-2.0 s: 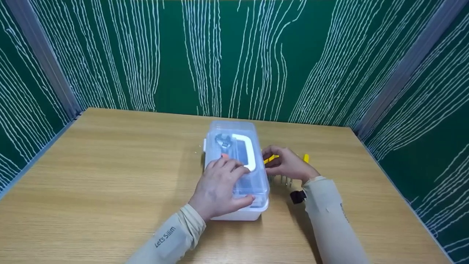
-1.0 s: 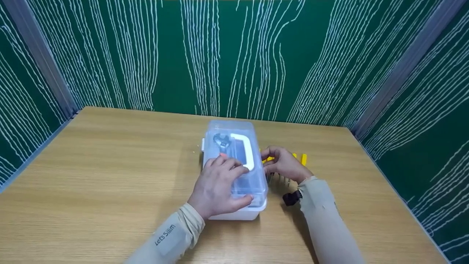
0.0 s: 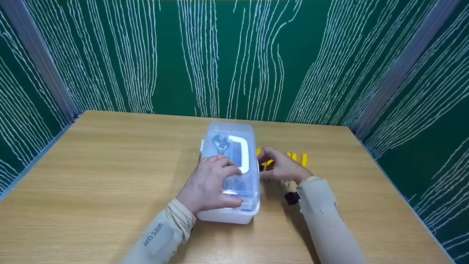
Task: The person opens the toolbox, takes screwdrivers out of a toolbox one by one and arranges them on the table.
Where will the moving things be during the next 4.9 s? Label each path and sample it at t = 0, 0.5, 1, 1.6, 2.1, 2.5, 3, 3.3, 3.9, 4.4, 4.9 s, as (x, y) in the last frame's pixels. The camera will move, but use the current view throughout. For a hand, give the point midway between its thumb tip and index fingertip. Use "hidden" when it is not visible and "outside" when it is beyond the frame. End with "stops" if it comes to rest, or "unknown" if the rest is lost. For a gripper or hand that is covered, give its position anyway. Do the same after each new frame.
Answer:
translucent plastic toolbox with white handle: (229, 170) (218, 172) (218, 173) (219, 173) (215, 174) (211, 172) (210, 170) (211, 163) (210, 161) stops
left hand: (252, 186) (230, 189) (231, 164) (234, 172) (223, 176) (215, 172) (209, 168) (199, 160) (187, 151) stops
right hand: (265, 167) (259, 172) (257, 163) (259, 154) (259, 148) (257, 151) (257, 151) (258, 150) (257, 146) (259, 151) (261, 151)

